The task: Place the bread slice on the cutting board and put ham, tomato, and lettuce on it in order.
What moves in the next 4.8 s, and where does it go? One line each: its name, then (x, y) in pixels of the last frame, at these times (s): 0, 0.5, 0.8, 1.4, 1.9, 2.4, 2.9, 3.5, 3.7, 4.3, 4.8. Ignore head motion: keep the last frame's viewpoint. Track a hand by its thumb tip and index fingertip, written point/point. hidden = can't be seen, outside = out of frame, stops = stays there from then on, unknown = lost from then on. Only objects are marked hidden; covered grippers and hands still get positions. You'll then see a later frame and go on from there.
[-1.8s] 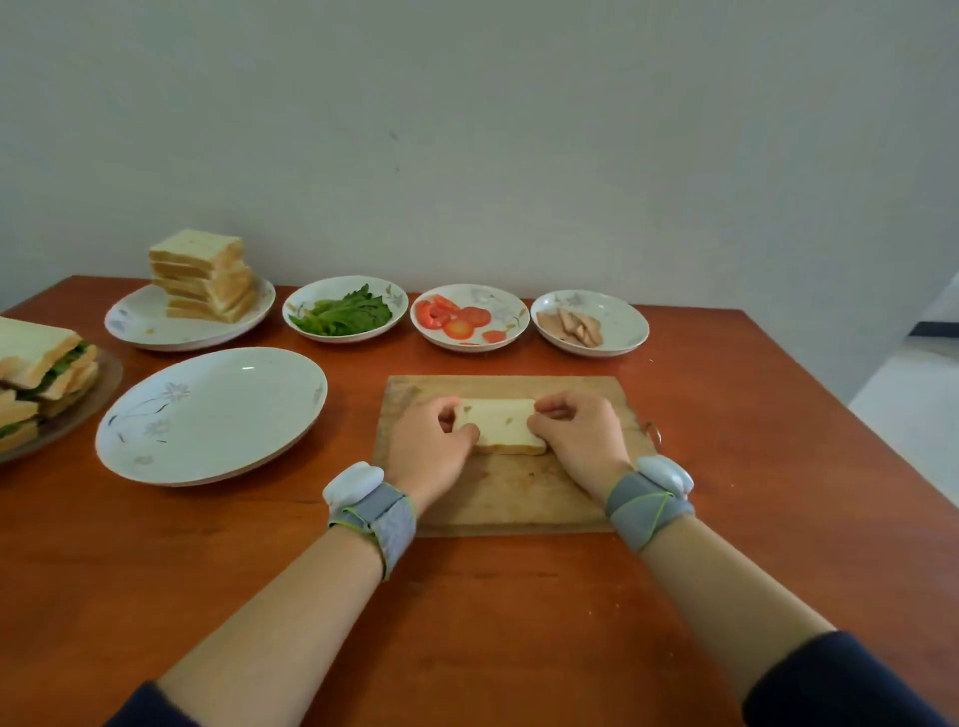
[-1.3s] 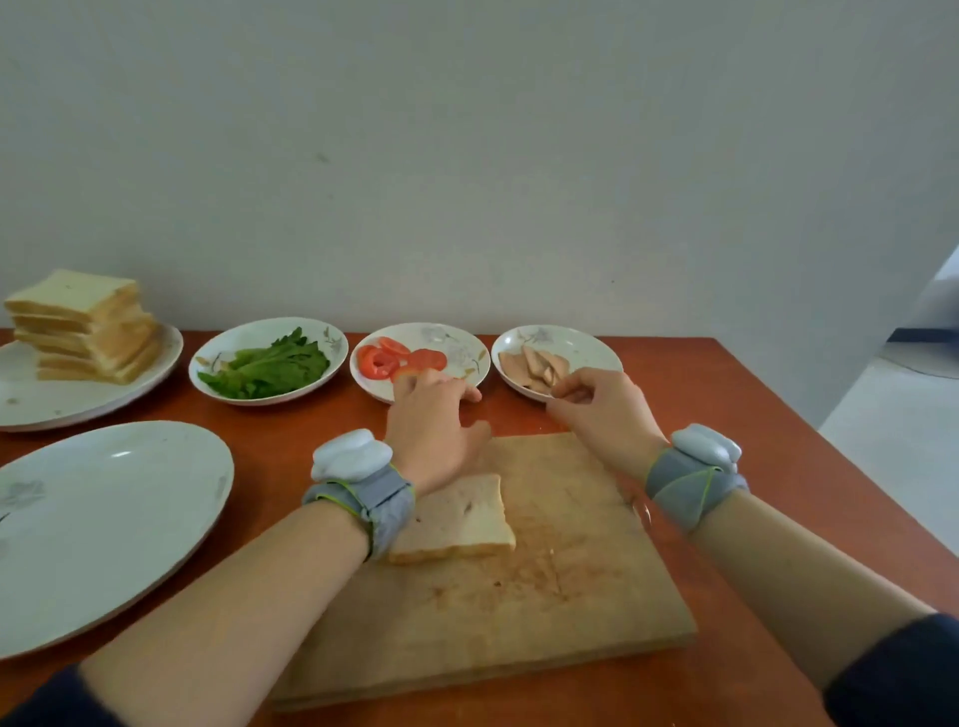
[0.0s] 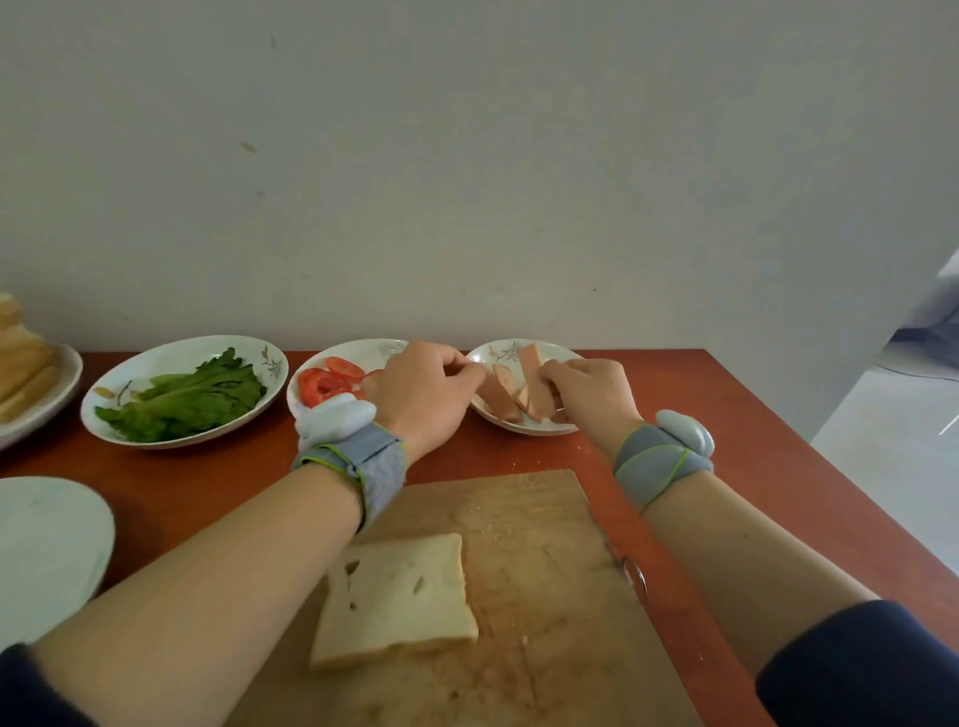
pink ham strip: (496, 394) (428, 513) (407, 564) (400, 566) (392, 566) stops
pink ham strip: (535, 379) (492, 478) (487, 485) (478, 485) (382, 614) (377, 608) (396, 616) stops
small tomato slice: (362, 442) (362, 442) (362, 442) (362, 442) (362, 442) (362, 442) (362, 442) (371, 435) stops
small tomato slice: (401, 425) (401, 425) (401, 425) (401, 425) (401, 425) (401, 425) (401, 425) (404, 413) (405, 412) (416, 396) (427, 394)
left hand: (482, 361)/(487, 382) (421, 481)/(434, 529) (351, 535)/(347, 580) (324, 546)/(338, 551) (279, 571)/(324, 568) (311, 552)/(332, 571) (314, 477)/(332, 468) (386, 423)/(351, 424) (388, 425)/(366, 416) (387, 422)/(398, 408) (378, 422)/(392, 421)
right hand: (546, 375)/(542, 398) (514, 483)/(500, 510) (512, 491)/(509, 523) (497, 495)/(486, 517) (378, 602)/(370, 632) (368, 608)/(366, 595) (396, 471)/(388, 463) (399, 404)/(421, 405) (398, 399)/(412, 402) (406, 382)/(415, 390) (417, 380)/(427, 384)

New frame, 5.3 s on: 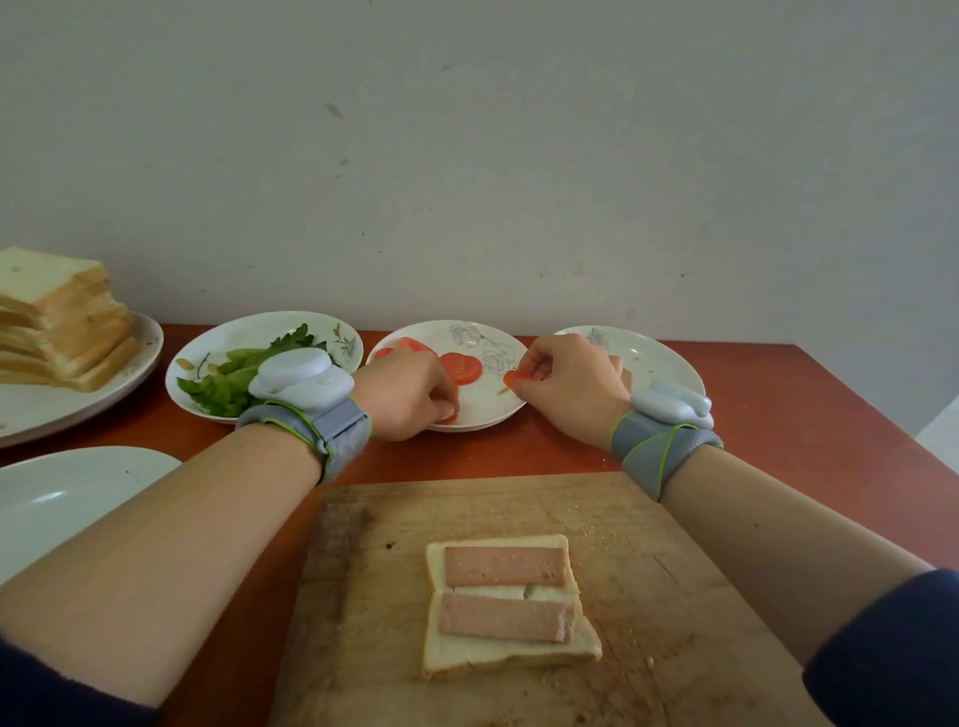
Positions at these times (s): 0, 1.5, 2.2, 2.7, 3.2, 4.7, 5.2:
small tomato slice: (447, 415) (472, 578) (480, 582) (480, 582) (480, 582) hidden hidden
small tomato slice: (515, 378) (523, 586) (533, 580) hidden hidden hidden hidden
green lettuce leaf: (237, 378) (237, 378) (237, 378) (258, 369) (259, 363) (514, 549) (519, 553)
left hand: (452, 399)/(455, 409) (493, 590)/(487, 568) (274, 414)/(297, 402) (226, 357)/(233, 363) (218, 330)/(223, 336) (464, 550)/(458, 530) (474, 563)/(489, 522)
right hand: (510, 366)/(519, 369) (514, 604)/(516, 559) (368, 424)/(361, 418) (269, 358)/(272, 355) (271, 337)/(275, 340) (540, 557)/(551, 540) (567, 520)/(550, 546)

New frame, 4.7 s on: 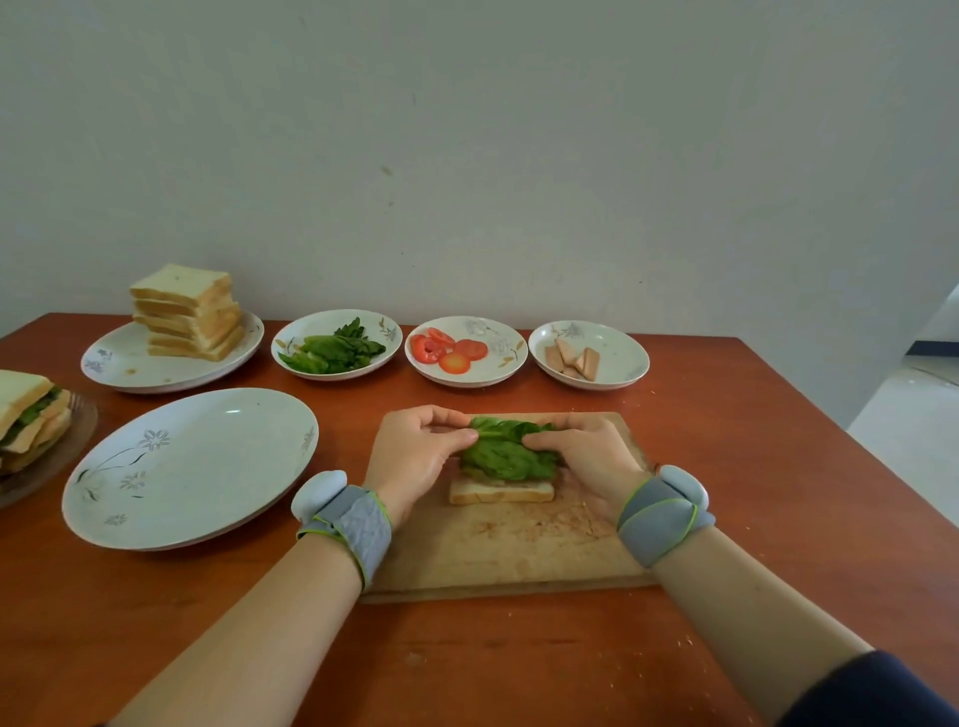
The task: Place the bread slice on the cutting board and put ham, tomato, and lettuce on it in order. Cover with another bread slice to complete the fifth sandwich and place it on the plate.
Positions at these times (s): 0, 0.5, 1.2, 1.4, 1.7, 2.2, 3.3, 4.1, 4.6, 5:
green lettuce leaf: (506, 450) (510, 453) (503, 456) (504, 455) (500, 473) stops
white bread slice: (181, 283) (181, 283) (181, 283) (181, 283) (181, 283) (181, 283) (307, 326) (501, 436) (500, 447) (500, 447)
left hand: (475, 434)/(471, 424) (480, 438)/(490, 421) (485, 454)/(493, 435) (483, 454)/(491, 431) (388, 390)/(402, 373) (164, 317)/(172, 302) (270, 322)/(263, 309) (476, 424)/(454, 403) (478, 438)/(449, 420) (469, 434)/(445, 439)
right hand: (520, 444)/(528, 437) (536, 420)/(526, 435) (523, 447)/(512, 441) (520, 447)/(513, 435) (444, 382)/(438, 371) (238, 330)/(245, 316) (339, 333)/(339, 326) (530, 427)/(529, 430) (528, 433)/(535, 447) (522, 436)/(537, 457)

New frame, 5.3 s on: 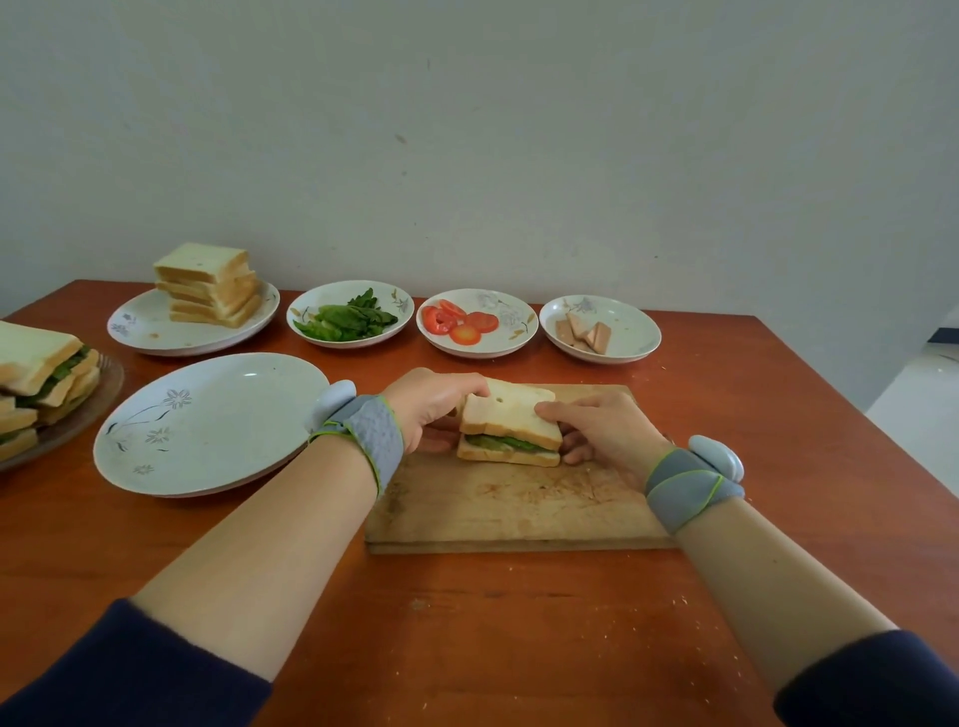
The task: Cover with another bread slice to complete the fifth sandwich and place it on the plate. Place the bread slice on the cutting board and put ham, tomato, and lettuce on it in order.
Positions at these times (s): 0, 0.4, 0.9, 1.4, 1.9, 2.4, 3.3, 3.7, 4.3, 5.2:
white bread slice: (508, 454) (476, 448) (292, 422) (253, 420) stops
green lettuce leaf: (508, 442) (474, 436) (284, 411) (243, 408) (244, 416) (254, 410) stops
white bread slice: (509, 411) (478, 400) (270, 372) (235, 372) (242, 380) stops
white bread slice: (201, 261) (201, 261) (201, 261) (201, 261) (201, 261) (201, 261) (204, 251) (292, 283) (501, 397) (513, 434)
left hand: (489, 392)/(470, 396) (463, 396)/(453, 398) (244, 368)/(247, 372) (210, 368)/(196, 385) (214, 374)/(207, 371) (186, 315)/(191, 321) (173, 250)/(165, 239) (260, 277)/(254, 264) (478, 397)/(470, 369) (540, 361)/(538, 344)
right hand: (533, 405)/(544, 424) (500, 402)/(505, 413) (297, 369)/(309, 377) (257, 371)/(281, 380) (261, 383)/(297, 390) (247, 306)/(281, 322) (234, 283)/(235, 252) (318, 289)/(318, 281) (531, 400)/(536, 390) (595, 362)/(592, 357)

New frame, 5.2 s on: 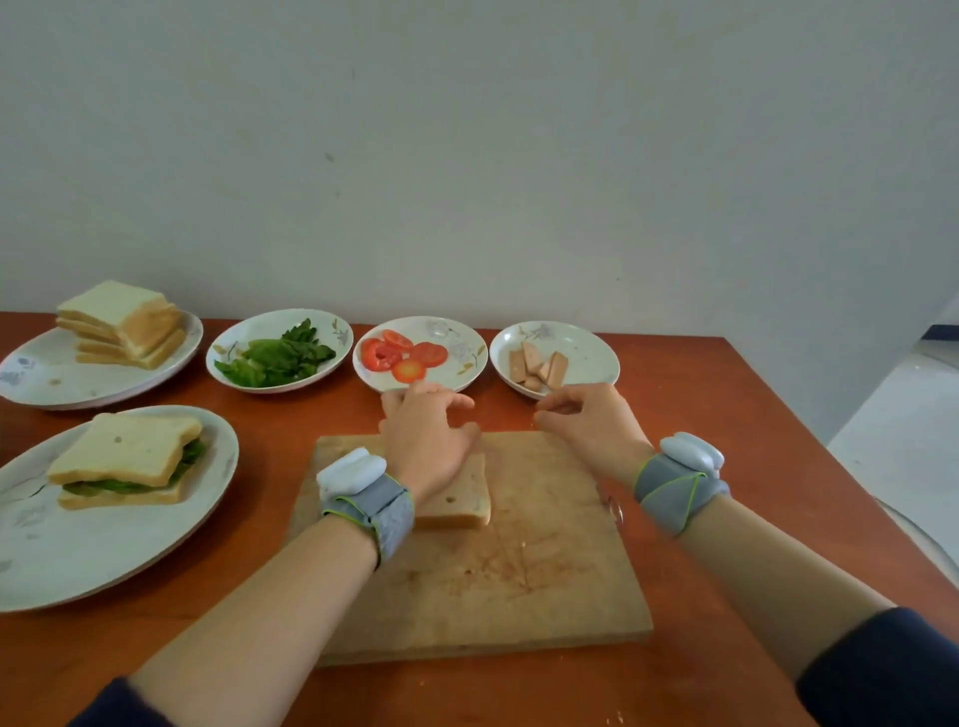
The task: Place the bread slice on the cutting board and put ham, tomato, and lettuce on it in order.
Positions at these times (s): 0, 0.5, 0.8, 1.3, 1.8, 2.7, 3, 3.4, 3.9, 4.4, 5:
pink ham strip: (518, 366) (518, 366) (544, 370) (526, 371) (503, 371) (437, 472) (435, 471) stops
pink ham strip: (556, 370) (554, 374) (561, 362) (585, 358) (552, 381) (515, 449) (514, 436) (434, 494) (434, 490) (436, 493) (438, 499)
left hand: (472, 417)/(473, 395) (534, 354)/(542, 354) (549, 358)/(554, 364) (555, 355)/(548, 365) (491, 343)/(490, 356) (402, 452)/(399, 473) (388, 460)/(392, 456) (352, 464)/(383, 453) (370, 459)/(390, 469) (388, 464)/(394, 469) (385, 365)/(390, 364)
right hand: (537, 414)/(535, 406) (555, 368)/(552, 359) (561, 361)/(563, 349) (589, 353)/(594, 340) (587, 379)/(576, 370) (545, 461)/(534, 444) (538, 443)/(525, 424) (468, 477)/(455, 475) (468, 482)/(459, 477) (461, 484)/(465, 473) (444, 365)/(436, 361)

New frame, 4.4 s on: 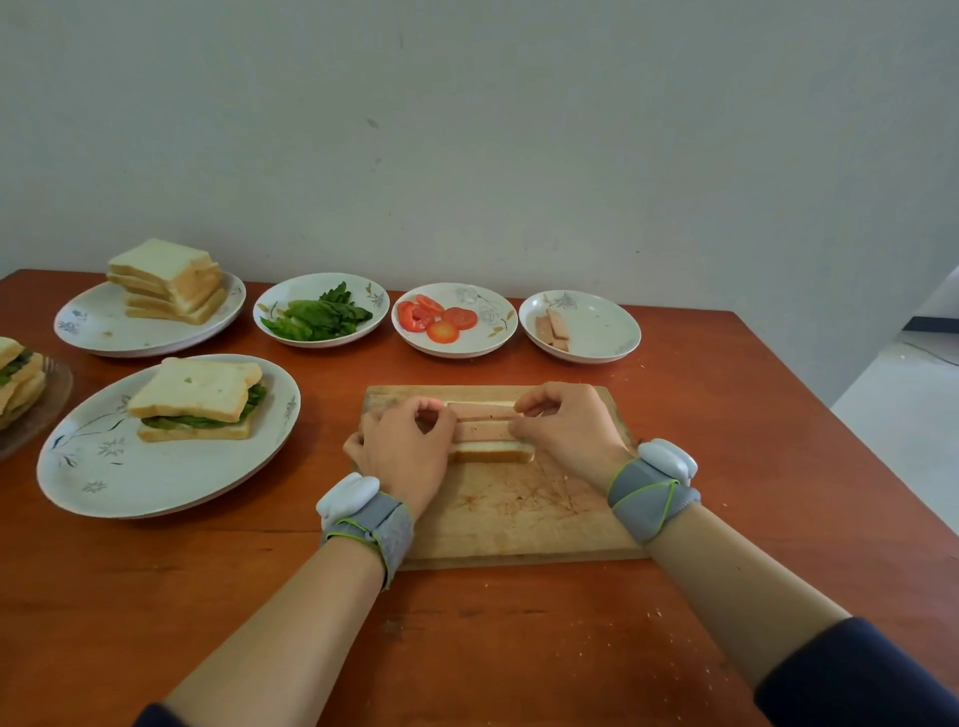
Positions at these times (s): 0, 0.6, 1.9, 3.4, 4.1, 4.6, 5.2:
orange-red tomato slice: (442, 331) (442, 331) (445, 345) (468, 351) (472, 421) (468, 420) (484, 436)
red tomato slice: (429, 304) (429, 304) (463, 289) (504, 344) (506, 414) (503, 417) (516, 440)
left hand: (444, 401)/(447, 407) (429, 319)/(432, 320) (472, 362)/(448, 333) (470, 342)/(478, 334) (481, 425)/(486, 406) (474, 411)/(474, 390) (288, 300)/(299, 307)
right hand: (509, 421)/(513, 411) (481, 323)/(472, 320) (470, 284)/(462, 286) (514, 336)/(507, 335) (516, 415)/(516, 413) (500, 397)/(504, 385) (353, 311)/(353, 308)

